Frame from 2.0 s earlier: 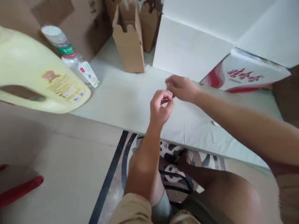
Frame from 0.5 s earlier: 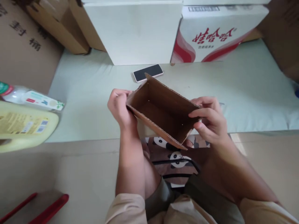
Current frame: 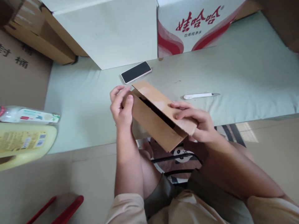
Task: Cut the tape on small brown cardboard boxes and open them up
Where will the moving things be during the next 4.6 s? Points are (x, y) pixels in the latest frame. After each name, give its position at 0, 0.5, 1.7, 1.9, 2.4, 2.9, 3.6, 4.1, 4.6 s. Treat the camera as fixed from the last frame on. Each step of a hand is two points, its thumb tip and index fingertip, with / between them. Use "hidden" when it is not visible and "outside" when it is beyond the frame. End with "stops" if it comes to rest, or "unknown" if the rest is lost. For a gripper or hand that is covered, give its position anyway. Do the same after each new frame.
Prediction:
small brown cardboard box: (159, 116) (159, 117) (168, 95) (160, 97) (165, 96) (171, 95) (169, 95) (160, 98) (160, 98)
white utility knife: (200, 95) (200, 95) (200, 95) (200, 95) (197, 104) (194, 144) (225, 161) (198, 99) (206, 96)
left hand: (132, 96)/(129, 89) (134, 99)/(139, 94) (150, 105)/(149, 103) (140, 102)/(145, 90) (154, 102)/(159, 97) (159, 103)/(166, 95) (155, 103)/(163, 96) (140, 106)/(144, 100) (124, 112)/(135, 106)
right hand: (182, 130)/(175, 121) (181, 135)/(174, 124) (186, 116)/(178, 97) (178, 115)/(172, 97) (197, 105)/(191, 103) (193, 162)/(184, 159) (222, 185)/(211, 172) (188, 117)/(188, 105) (181, 122)/(178, 101)

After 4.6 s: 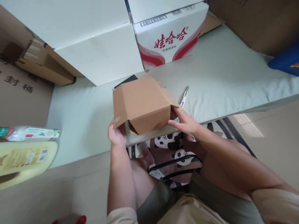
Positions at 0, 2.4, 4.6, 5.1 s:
small brown cardboard box: (144, 105) (139, 108) hidden hidden
right hand: (165, 122)/(163, 105) (176, 104)/(174, 102) (88, 133)/(83, 128) (84, 100)/(82, 94)

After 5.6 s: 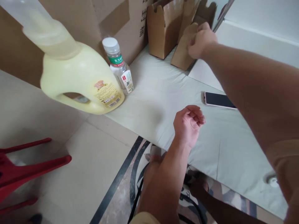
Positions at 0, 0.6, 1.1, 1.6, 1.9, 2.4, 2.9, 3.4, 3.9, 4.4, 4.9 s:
small brown cardboard box: (192, 39) (218, 107) outside outside outside outside outside outside outside outside outside
white utility knife: (273, 181) (273, 181) (273, 181) (273, 181) (273, 181) (273, 181) (273, 181) (273, 181) (273, 181) (273, 181) (287, 172)
left hand: (189, 110)/(197, 111) (172, 109)/(171, 106) outside outside/(269, 150) outside/(262, 151) outside/(293, 147) (288, 157)/(271, 134) (272, 146)/(264, 139) (243, 125)/(230, 137) (290, 162)/(280, 146) outside
right hand: (179, 50)/(182, 49) (248, 152)/(247, 156) unknown

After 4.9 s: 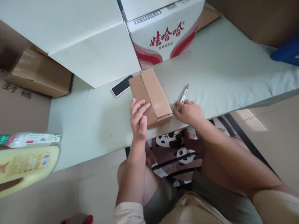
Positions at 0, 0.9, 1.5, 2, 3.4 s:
small brown cardboard box: (150, 98) (152, 96) (153, 96) (153, 97) (138, 91)
white utility knife: (183, 98) (175, 124) (177, 127) (183, 130) (181, 99)
left hand: (143, 116)/(150, 105) (150, 115)/(154, 102) (151, 115)/(154, 102) (149, 114)/(153, 102) (130, 114)/(120, 109)
right hand: (175, 109)/(177, 105) (175, 131)/(175, 128) (175, 130)/(169, 127) (183, 136)/(176, 133) (160, 105)/(159, 98)

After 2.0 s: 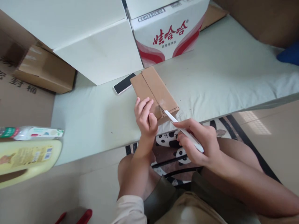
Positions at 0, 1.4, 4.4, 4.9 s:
small brown cardboard box: (154, 95) (140, 89) (145, 105) (226, 80)
white utility knife: (182, 129) (182, 101) stops
left hand: (149, 113)/(154, 101) (131, 112)/(121, 107) unknown
right hand: (182, 135)/(175, 131) (160, 104)/(160, 97) (172, 98)/(172, 101) (240, 103)/(251, 111)

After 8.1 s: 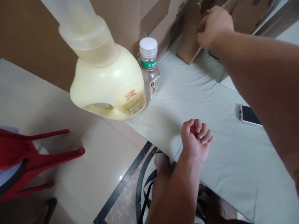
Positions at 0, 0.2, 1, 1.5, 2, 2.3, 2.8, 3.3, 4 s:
small brown cardboard box: (196, 34) (204, 35) (291, 167) (262, 146) (298, 196) (294, 195) outside (298, 190) (272, 178)
left hand: (198, 119)/(195, 133) (199, 122)/(196, 135) outside outside unknown
right hand: (199, 33)/(198, 30) (208, 50)/(202, 46) outside outside unknown

